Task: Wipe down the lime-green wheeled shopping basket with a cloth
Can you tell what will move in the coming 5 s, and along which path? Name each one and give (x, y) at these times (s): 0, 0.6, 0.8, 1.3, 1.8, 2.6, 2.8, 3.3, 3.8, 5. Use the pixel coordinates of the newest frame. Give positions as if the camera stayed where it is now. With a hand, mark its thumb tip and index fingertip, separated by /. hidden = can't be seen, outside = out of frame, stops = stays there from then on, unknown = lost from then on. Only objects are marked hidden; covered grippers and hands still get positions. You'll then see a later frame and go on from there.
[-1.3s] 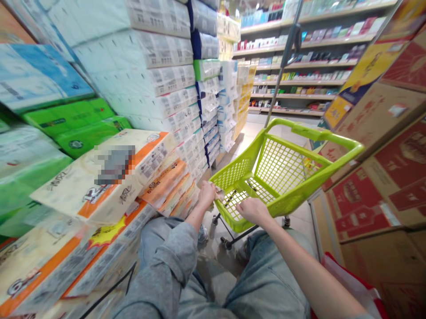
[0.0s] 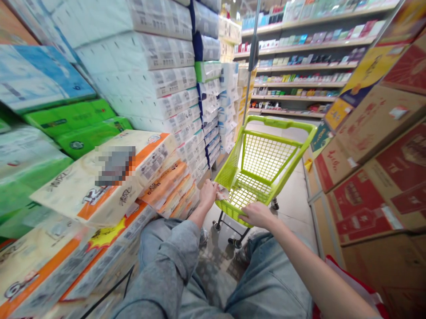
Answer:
small patterned cloth: (222, 192) (230, 209) (228, 209) (231, 224) (220, 209) (225, 216) (221, 211) (213, 187) (215, 187) (219, 181)
left hand: (216, 184)/(212, 186) (228, 210)/(228, 205) (220, 205)/(222, 203) (224, 216)/(226, 216) (224, 207)/(226, 209) (224, 209)/(224, 211) (218, 203)/(218, 205) (211, 185)/(213, 182) (214, 182)/(214, 184) (218, 178)/(218, 179)
right hand: (239, 216)/(247, 216) (232, 211)/(244, 219) (233, 211)/(244, 218) (230, 212)/(242, 218) (230, 213)/(242, 217) (229, 213)/(241, 218) (229, 213)/(241, 218) (228, 214)/(240, 219) (231, 218)/(244, 221) (237, 216)/(248, 219)

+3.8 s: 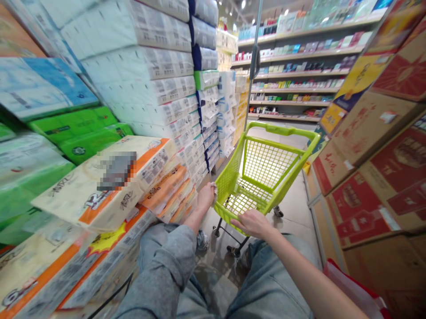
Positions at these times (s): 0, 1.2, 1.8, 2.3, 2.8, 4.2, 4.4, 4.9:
small patterned cloth: (214, 191) (218, 185) (223, 191) (228, 192) (226, 185) (225, 205) (226, 211) (219, 213)
left hand: (213, 186)/(214, 188) (218, 182)/(218, 183) (223, 189)/(222, 190) (227, 189)/(224, 191) (226, 184)/(225, 185) (221, 203)/(225, 201) (222, 212)/(224, 208) (218, 212)/(220, 209)
right hand: (231, 222)/(244, 224) (236, 219)/(248, 222) (243, 203)/(254, 214) (247, 209)/(250, 213) (244, 210)/(248, 214) (240, 209)/(252, 220) (240, 209)/(252, 220) (236, 211)/(248, 221)

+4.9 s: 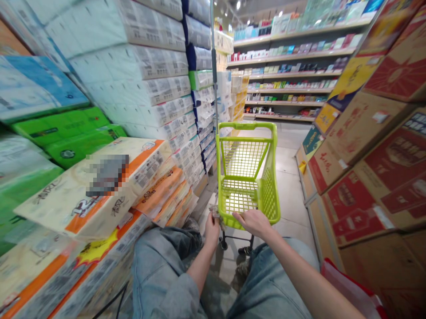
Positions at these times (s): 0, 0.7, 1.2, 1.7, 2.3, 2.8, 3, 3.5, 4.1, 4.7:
small patterned cloth: (216, 215) (220, 218) (218, 215) (218, 218) (219, 219) (217, 220) (218, 220) (209, 203) (221, 200) (216, 194)
left hand: (215, 215)/(217, 212) (224, 215)/(222, 207) (220, 215)/(220, 209) (222, 215)/(223, 211) (224, 213)/(224, 211) (220, 214)/(219, 214) (219, 216)/(218, 215) (211, 204)/(212, 197) (225, 205)/(220, 191) (219, 194)/(215, 196)

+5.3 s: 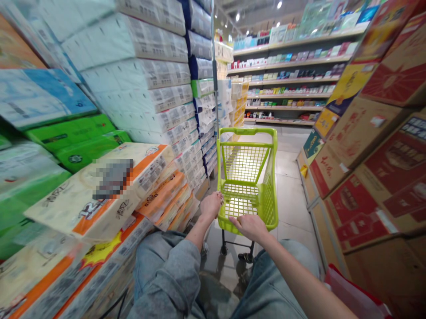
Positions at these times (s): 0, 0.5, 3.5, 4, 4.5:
lime-green wheeled shopping basket: (246, 181) (250, 180) (250, 178) (253, 177) (256, 176)
small patterned cloth: (220, 198) (222, 206) (215, 201) (224, 223) (218, 210)
left hand: (220, 194)/(218, 198) (223, 201)/(225, 203) (218, 201)/(218, 201) (222, 216)/(222, 218) (218, 207)/(218, 209)
right hand: (231, 218)/(241, 227) (237, 216)/(248, 228) (236, 211)/(246, 220) (241, 210)/(250, 220) (250, 204)/(257, 217)

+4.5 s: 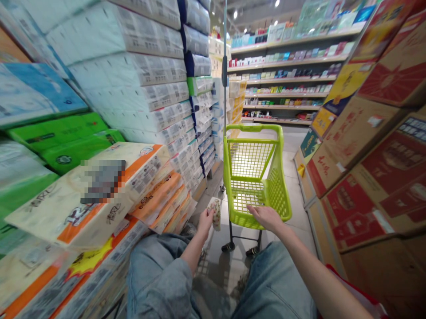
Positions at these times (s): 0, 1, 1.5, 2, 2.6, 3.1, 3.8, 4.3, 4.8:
small patterned cloth: (215, 212) (227, 196) (230, 228) (234, 228) (234, 234) (220, 215) (234, 194) (233, 187) (237, 195)
left hand: (215, 208)/(215, 210) (233, 200)/(233, 198) (231, 219)/(233, 220) (234, 221)/(234, 218) (237, 226)/(236, 230) (219, 210)/(220, 208) (240, 202)/(241, 191) (239, 198)/(241, 186) (242, 207)/(245, 206)
right hand: (248, 206)/(255, 218) (235, 206)/(235, 198) (240, 199)/(240, 209) (235, 201)/(238, 213) (236, 202)/(239, 214) (233, 209)/(243, 221) (238, 224)/(249, 220) (241, 223)/(251, 223) (244, 225)/(252, 226)

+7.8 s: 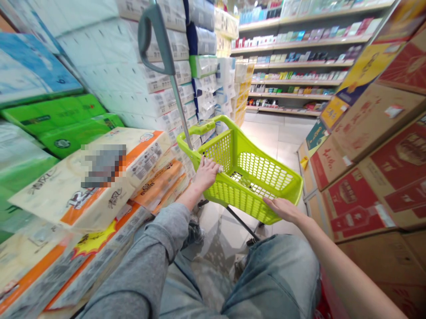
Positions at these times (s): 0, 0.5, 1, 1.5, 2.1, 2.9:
small patterned cloth: (218, 167) (231, 194) (219, 177) (244, 200) (218, 181) (225, 187)
left hand: (217, 171)/(221, 169) (230, 196)/(234, 189) (223, 177)/(224, 179) (252, 209)/(255, 206) (222, 186)/(225, 180) (228, 188)/(231, 188)
right hand: (263, 198)/(273, 212) (257, 192)/(263, 208) (251, 195)/(257, 209) (253, 195)/(255, 207) (252, 194)/(259, 209) (251, 195)/(255, 207)

